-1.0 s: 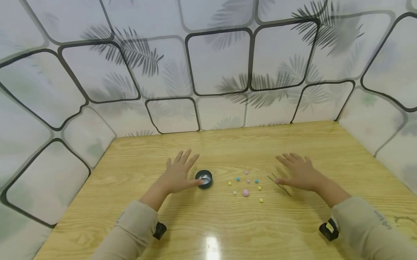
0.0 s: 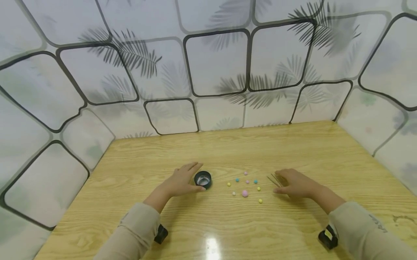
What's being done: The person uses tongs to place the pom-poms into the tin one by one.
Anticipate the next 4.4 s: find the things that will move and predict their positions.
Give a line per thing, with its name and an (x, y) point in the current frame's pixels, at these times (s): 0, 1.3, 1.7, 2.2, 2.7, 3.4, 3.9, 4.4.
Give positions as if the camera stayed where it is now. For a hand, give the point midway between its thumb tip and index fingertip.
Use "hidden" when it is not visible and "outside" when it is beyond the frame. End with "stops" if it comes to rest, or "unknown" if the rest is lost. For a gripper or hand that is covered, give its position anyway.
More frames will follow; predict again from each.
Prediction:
metal tweezers: (274, 181) (271, 178) (272, 178) (270, 176) (267, 179) (264, 181) stops
right hand: (274, 180) (276, 181) (275, 182) (272, 179) (269, 180) (266, 182) stops

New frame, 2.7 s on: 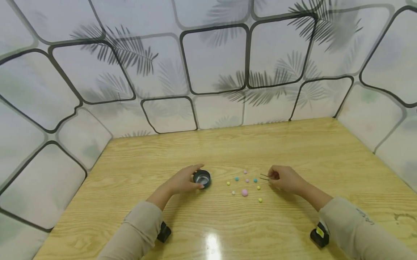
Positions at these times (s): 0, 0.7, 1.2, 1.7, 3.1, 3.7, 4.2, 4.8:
metal tweezers: (267, 178) (263, 180) (261, 180) (262, 180) (244, 173) (227, 171) (217, 174) (211, 175)
blue pom-pom: (255, 181) (255, 181) (256, 180) (256, 180) (237, 172) (221, 170) (212, 173) (206, 175)
right hand: (268, 179) (266, 181) (264, 182) (264, 182) (246, 175) (229, 173) (219, 175) (212, 176)

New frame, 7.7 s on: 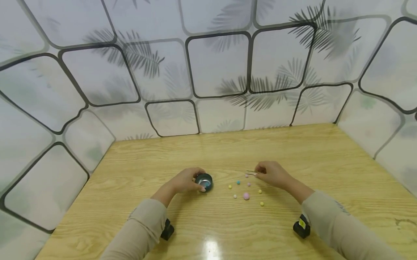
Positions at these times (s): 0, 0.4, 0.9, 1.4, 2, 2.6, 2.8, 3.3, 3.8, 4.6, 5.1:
metal tweezers: (252, 173) (260, 175) (266, 181) (268, 188) (269, 189) (271, 190) (271, 191) (271, 189) (266, 186) (253, 182) (242, 179)
yellow pom-pom: (260, 191) (260, 191) (260, 191) (260, 191) (264, 191) (265, 191) (265, 191) (265, 189) (260, 186) (248, 182) (236, 179)
right hand: (255, 174) (263, 176) (268, 182) (270, 189) (271, 190) (273, 192) (273, 192) (272, 190) (268, 187) (255, 183) (243, 180)

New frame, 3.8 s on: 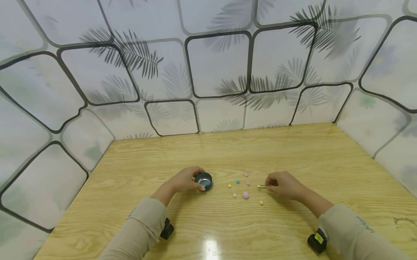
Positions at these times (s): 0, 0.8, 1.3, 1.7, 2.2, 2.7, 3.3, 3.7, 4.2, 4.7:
metal tweezers: (265, 186) (252, 183) (241, 180) (231, 179) (225, 178) (218, 177) (211, 177) (211, 177) (212, 176) (217, 173)
yellow pom-pom: (259, 186) (246, 182) (235, 179) (226, 178) (219, 178) (212, 177) (206, 177) (207, 184) stops
right hand: (266, 188) (254, 184) (241, 181) (232, 180) (225, 179) (219, 179) (213, 178) (212, 178) (214, 177) (219, 174)

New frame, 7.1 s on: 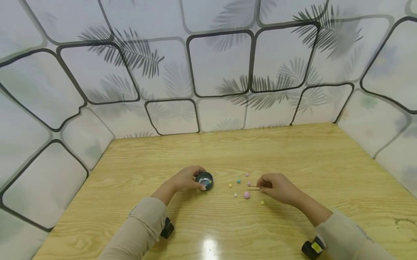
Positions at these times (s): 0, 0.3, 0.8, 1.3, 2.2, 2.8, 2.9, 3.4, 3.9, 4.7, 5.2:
metal tweezers: (255, 188) (260, 193) (267, 198) (270, 201) (267, 204) (258, 190) (256, 188) (244, 182) (233, 179) (223, 177) (215, 178)
yellow pom-pom: (262, 203) (262, 203) (262, 203) (262, 203) (260, 203) (251, 189) (248, 186) (237, 181) (227, 177) (216, 176) (208, 179)
right hand: (258, 189) (263, 193) (269, 199) (272, 202) (270, 204) (261, 190) (258, 188) (247, 183) (236, 180) (225, 179) (217, 180)

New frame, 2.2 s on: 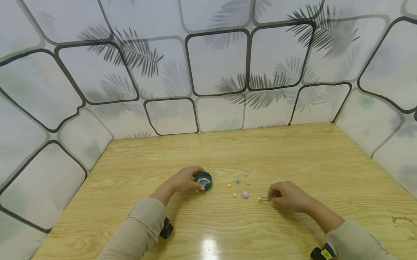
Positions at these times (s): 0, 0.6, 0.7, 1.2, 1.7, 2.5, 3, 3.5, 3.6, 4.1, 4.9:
metal tweezers: (267, 199) (257, 185) (255, 183) (244, 178) (233, 175) (222, 174) (215, 175) (213, 176) (212, 175) (213, 176) (226, 175)
yellow pom-pom: (259, 199) (250, 185) (248, 182) (237, 177) (226, 174) (216, 173) (208, 176) (206, 176) (206, 176) (206, 183) (206, 183)
right hand: (269, 199) (260, 186) (258, 184) (247, 179) (235, 176) (225, 175) (217, 177) (215, 177) (215, 177) (215, 177) (229, 176)

